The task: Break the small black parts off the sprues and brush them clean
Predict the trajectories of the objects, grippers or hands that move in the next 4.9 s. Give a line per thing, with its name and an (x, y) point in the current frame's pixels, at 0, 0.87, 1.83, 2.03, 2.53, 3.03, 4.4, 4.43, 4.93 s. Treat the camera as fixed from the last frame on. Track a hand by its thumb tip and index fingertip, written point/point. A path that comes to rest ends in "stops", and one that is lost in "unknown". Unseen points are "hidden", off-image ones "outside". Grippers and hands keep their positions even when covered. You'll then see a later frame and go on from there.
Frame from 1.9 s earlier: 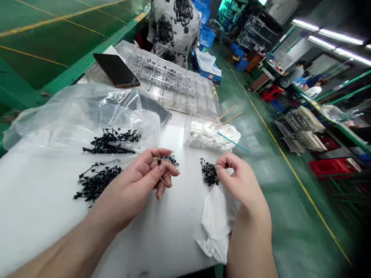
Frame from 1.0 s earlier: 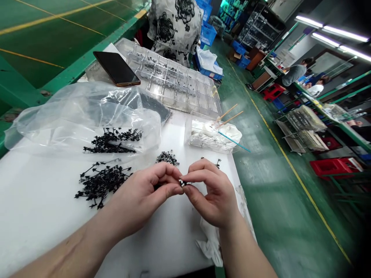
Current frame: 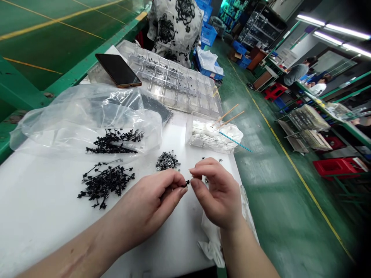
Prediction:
thin blue-handled brush: (232, 140) (236, 138) (235, 136) (226, 150) (211, 160) (212, 160) (234, 139) stops
small black plastic stem: (187, 182) hidden hidden (172, 172) (173, 170) (175, 170) (167, 169) (166, 169) (167, 166)
right hand: (192, 184)/(189, 176) (252, 144)/(249, 149) (264, 144)/(255, 146) (259, 147)/(252, 149) (250, 150)/(243, 153) (248, 151)/(241, 154) (257, 144)/(253, 150) (257, 144)/(253, 150) (182, 171)/(181, 171)

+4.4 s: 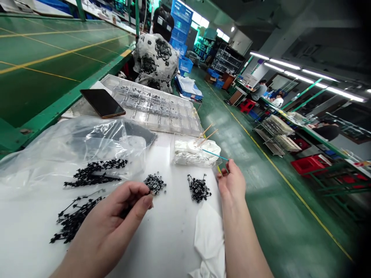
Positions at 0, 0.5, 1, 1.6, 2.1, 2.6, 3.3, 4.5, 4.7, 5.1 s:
thin blue-handled brush: (213, 154) (211, 157) (211, 157) (211, 157) (211, 157) (211, 157) (211, 157) (211, 154) (212, 154) (207, 164)
small black plastic stem: (150, 194) (150, 191) (160, 195) (168, 202) (168, 202) (169, 203) hidden hidden hidden hidden
left hand: (151, 196)/(146, 196) (148, 192)/(147, 197) (157, 201)/(158, 207) (161, 208)/(166, 214) (160, 208)/(168, 212) (160, 206)/(163, 207) (156, 195)/(152, 207) (153, 200)/(149, 206) (153, 201)/(150, 205) (154, 194)/(152, 205)
right hand: (231, 157)/(231, 162) (168, 192)/(167, 193) (173, 190)/(172, 188) (169, 206)/(169, 199) (167, 207)/(168, 201) (169, 206)/(171, 204) (203, 175)/(203, 173) (228, 157)/(229, 162) (229, 158)/(230, 162) (229, 161)/(227, 164)

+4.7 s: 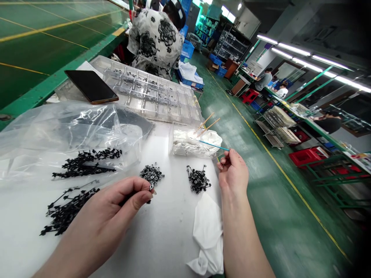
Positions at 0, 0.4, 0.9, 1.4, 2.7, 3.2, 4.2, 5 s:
thin blue-handled brush: (212, 144) (208, 154) (194, 171) (191, 172) (213, 147) stops
small black plastic stem: (150, 194) (150, 187) (152, 186) (151, 189) (148, 186) (148, 185) (160, 192) (158, 192)
left hand: (148, 193)/(145, 197) (148, 186)/(146, 198) (148, 190)/(149, 199) (148, 189)/(149, 197) (146, 187)/(143, 191) (147, 186)/(146, 194) (153, 194)/(155, 203) (154, 194)/(155, 193)
right hand: (230, 148)/(231, 153) (231, 152)/(228, 155) (222, 158)/(219, 165) (220, 159)/(218, 166) unknown

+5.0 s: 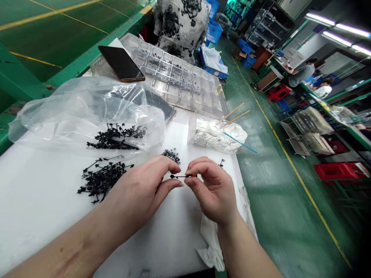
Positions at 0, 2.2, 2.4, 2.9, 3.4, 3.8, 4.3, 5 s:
white wiping cloth: (211, 241) (211, 241) (211, 241) (248, 231) (236, 223) (240, 211) (223, 213) (223, 213)
left hand: (175, 178)/(176, 177) (95, 194)/(95, 195) (90, 193)/(94, 191) (72, 223)/(89, 200) (24, 221)/(9, 206) (51, 226)/(38, 199) (163, 237)/(179, 202) (169, 157)/(176, 154)

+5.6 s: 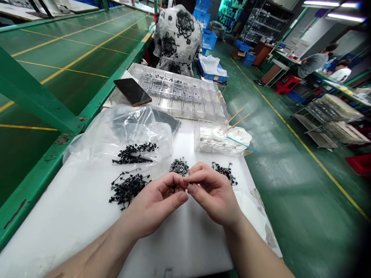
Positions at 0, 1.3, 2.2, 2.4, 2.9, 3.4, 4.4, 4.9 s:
thin blue-handled brush: (241, 144) (241, 144) (243, 142) (243, 138) (219, 163) (215, 165) (216, 166) (237, 142)
small black plastic stem: (186, 188) (179, 177) (176, 174) (176, 175) (175, 173) (176, 173) (177, 175) (174, 175)
left hand: (190, 189)/(189, 189) (179, 175)/(177, 182) (175, 174)/(172, 180) (175, 171)/(173, 180) (173, 172)/(173, 178) (173, 173)/(174, 180) (174, 175)/(175, 182) (173, 174)/(172, 179)
right hand: (187, 187)/(183, 183) (270, 145)/(278, 150) (265, 146)/(262, 149) (271, 149)/(268, 148) (250, 157)/(248, 157) (246, 158)/(243, 158) (246, 158)/(244, 159) (267, 147)/(263, 150)

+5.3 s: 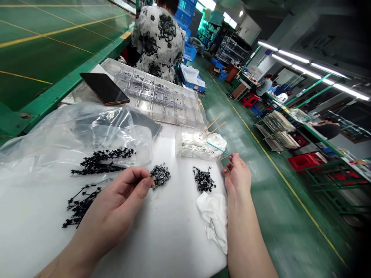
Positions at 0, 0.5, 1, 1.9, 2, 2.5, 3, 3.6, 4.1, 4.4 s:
small black plastic stem: (152, 178) (152, 177) (161, 182) (169, 187) (169, 187) (170, 190) (167, 191) hidden hidden hidden
left hand: (151, 177)/(147, 180) (151, 176)/(149, 180) (160, 183)/(159, 186) (164, 191)/(168, 196) (164, 191)/(168, 196) (162, 193)/(167, 196) (162, 191)/(162, 192) (159, 184)/(152, 182) stops
right hand: (237, 151)/(235, 155) (168, 185)/(168, 187) (171, 186)/(172, 189) (169, 190)/(169, 183) (168, 190)/(170, 184) (168, 197)/(172, 192) (173, 195)/(174, 190) (212, 163)/(213, 159) (234, 152)/(233, 158) (236, 151)/(236, 154)

